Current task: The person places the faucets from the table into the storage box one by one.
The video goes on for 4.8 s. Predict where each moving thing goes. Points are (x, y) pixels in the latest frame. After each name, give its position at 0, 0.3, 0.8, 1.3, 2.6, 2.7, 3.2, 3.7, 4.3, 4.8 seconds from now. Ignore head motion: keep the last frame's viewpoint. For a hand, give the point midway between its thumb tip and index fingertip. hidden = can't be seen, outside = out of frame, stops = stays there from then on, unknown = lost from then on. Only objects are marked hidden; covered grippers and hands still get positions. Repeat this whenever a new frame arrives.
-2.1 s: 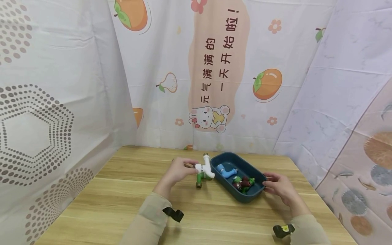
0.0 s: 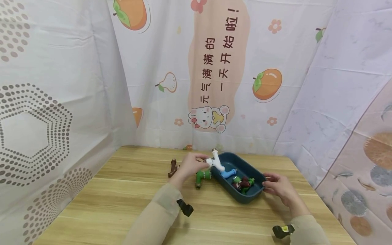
white plastic faucet: (216, 162) (219, 160) (223, 159) (228, 160) (232, 169) stops
left hand: (208, 163) (211, 161) (216, 159) (222, 160) (225, 161) (224, 161) (222, 159) (220, 157) (216, 155) (210, 154)

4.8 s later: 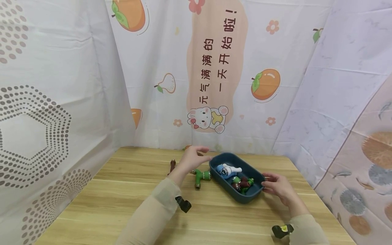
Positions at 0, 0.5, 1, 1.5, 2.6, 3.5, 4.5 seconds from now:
left hand: (209, 155) (205, 157) (199, 158) (195, 159) (198, 176) (196, 180) (191, 184)

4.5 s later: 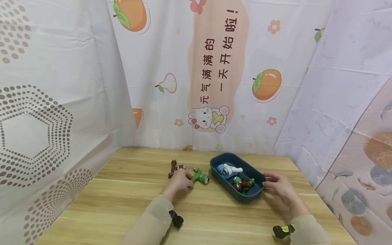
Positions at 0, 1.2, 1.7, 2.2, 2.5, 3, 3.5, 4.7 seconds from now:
green plastic faucet: (200, 176) (198, 171) (197, 163) (197, 157) (196, 156) (196, 156) (199, 158) (206, 158)
left hand: (192, 184) (189, 176) (187, 169) (186, 163) (185, 162) (186, 162) (189, 164) (197, 163)

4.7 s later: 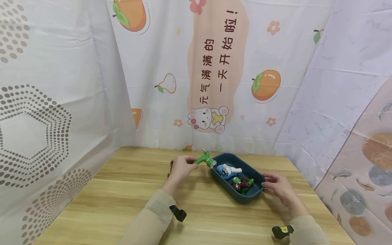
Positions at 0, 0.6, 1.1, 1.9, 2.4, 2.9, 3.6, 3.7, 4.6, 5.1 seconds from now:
green plastic faucet: (206, 159) (213, 159) (221, 160) (231, 162) (237, 165) (240, 166) (240, 173) stops
left hand: (197, 164) (204, 164) (212, 165) (223, 167) (229, 169) (233, 170) (235, 170) (235, 170) (229, 167) (222, 163)

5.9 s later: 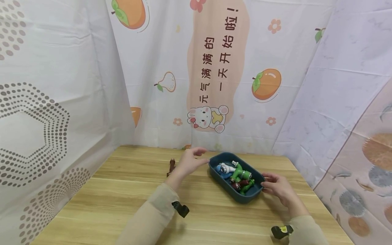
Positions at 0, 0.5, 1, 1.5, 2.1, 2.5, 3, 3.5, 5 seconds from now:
left hand: (207, 156) (198, 153) (189, 151) (181, 152) (174, 154) (172, 158) (171, 163) (172, 166) (171, 173)

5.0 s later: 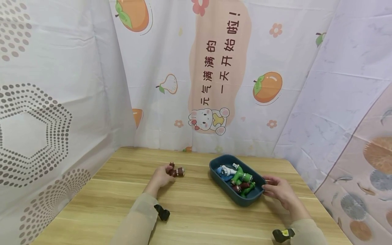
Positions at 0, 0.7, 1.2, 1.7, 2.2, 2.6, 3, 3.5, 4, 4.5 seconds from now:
brown plastic faucet: (176, 171) (177, 173) (177, 175) (177, 171) (177, 162) (179, 156) (179, 154) (180, 154) (181, 154) (188, 156)
left hand: (171, 175) (173, 178) (173, 179) (174, 174) (175, 165) (177, 159) (178, 157) (178, 157) (180, 157) (186, 159)

